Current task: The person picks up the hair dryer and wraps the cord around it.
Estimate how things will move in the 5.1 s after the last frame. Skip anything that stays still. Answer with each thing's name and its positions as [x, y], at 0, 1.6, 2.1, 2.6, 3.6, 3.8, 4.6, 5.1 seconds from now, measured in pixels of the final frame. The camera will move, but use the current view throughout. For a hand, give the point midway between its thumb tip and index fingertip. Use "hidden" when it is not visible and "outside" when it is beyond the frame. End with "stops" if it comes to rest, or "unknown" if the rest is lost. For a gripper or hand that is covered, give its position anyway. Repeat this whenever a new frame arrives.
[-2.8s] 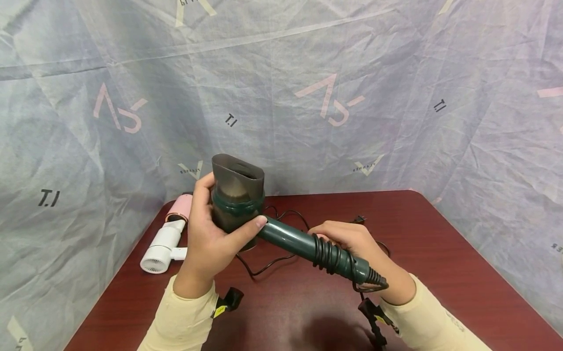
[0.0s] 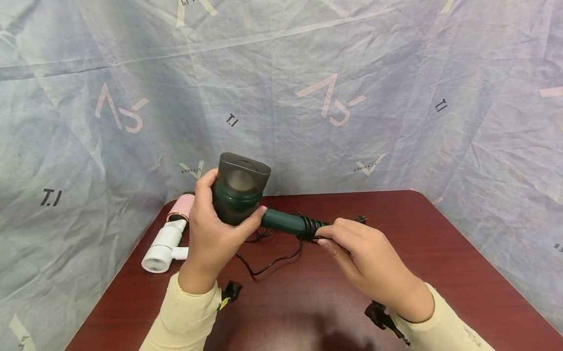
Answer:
dark green hair dryer with black cord: [248, 210] [255, 222] [251, 216] [247, 212] [229, 201] [229, 200] [230, 202] [240, 205]
left hand: [244, 190] [256, 204] [248, 196] [242, 191] [224, 182] [225, 181] [226, 183] [234, 185]
right hand: [319, 242] [314, 249] [310, 248] [315, 265] [297, 283] [310, 285] [320, 287] [320, 257]

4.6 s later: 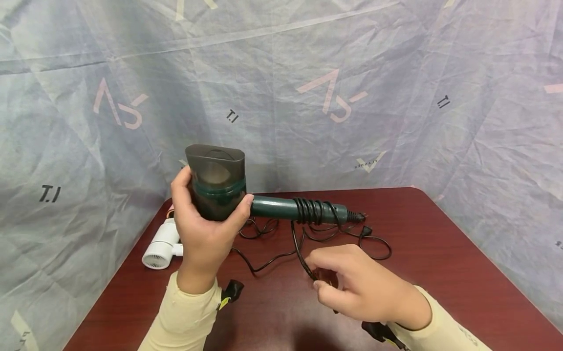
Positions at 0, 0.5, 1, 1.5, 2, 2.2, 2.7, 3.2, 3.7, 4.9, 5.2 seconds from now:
dark green hair dryer with black cord: [230, 200] [240, 202] [258, 214] [259, 225] [255, 217] [253, 210] [248, 201] [253, 201] [253, 201] [264, 215] [266, 207]
left hand: [226, 181] [234, 182] [257, 196] [261, 208] [254, 195] [251, 191] [244, 185] [250, 185] [250, 185] [263, 196] [261, 191]
right hand: [321, 285] [321, 255] [331, 230] [323, 238] [315, 240] [315, 246] [303, 252] [304, 247] [316, 232] stops

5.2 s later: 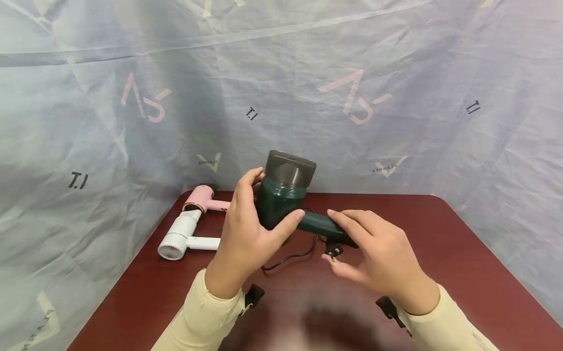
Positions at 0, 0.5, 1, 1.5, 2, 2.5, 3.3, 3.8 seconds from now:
dark green hair dryer with black cord: [289, 208] [329, 199] [402, 191] [419, 202] [423, 206] [424, 207] stops
white hair dryer with black cord: [179, 238] [179, 238] [179, 238] [187, 229] [185, 230] [186, 230] [186, 231] [195, 214]
left hand: [281, 191] [267, 198] [213, 221] [187, 231] [182, 234] [182, 234] [181, 237] [198, 223]
right hand: [332, 233] [362, 228] [413, 222] [429, 225] [432, 227] [430, 232] [419, 231] [389, 215]

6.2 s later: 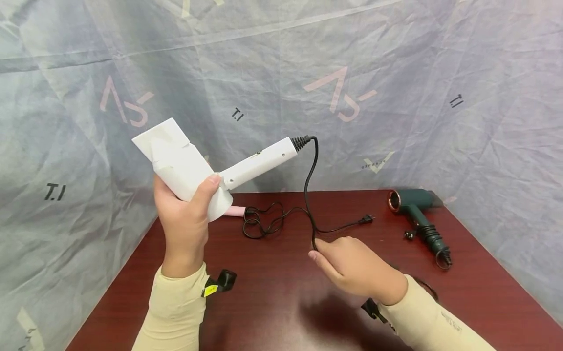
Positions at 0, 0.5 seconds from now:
white hair dryer with black cord: [194, 176] [213, 185]
left hand: [202, 165] [220, 173]
right hand: [319, 260] [324, 277]

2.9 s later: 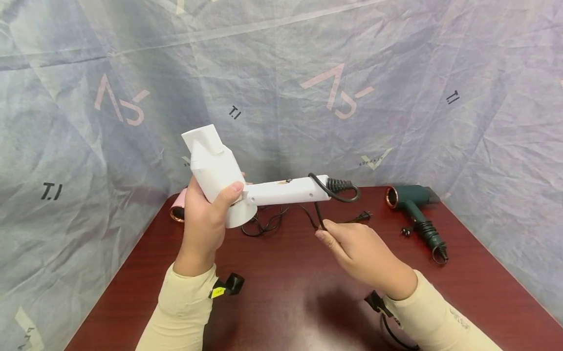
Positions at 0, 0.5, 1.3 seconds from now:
white hair dryer with black cord: [224, 179] [208, 176] [202, 181]
left hand: [234, 176] [217, 167] [211, 167]

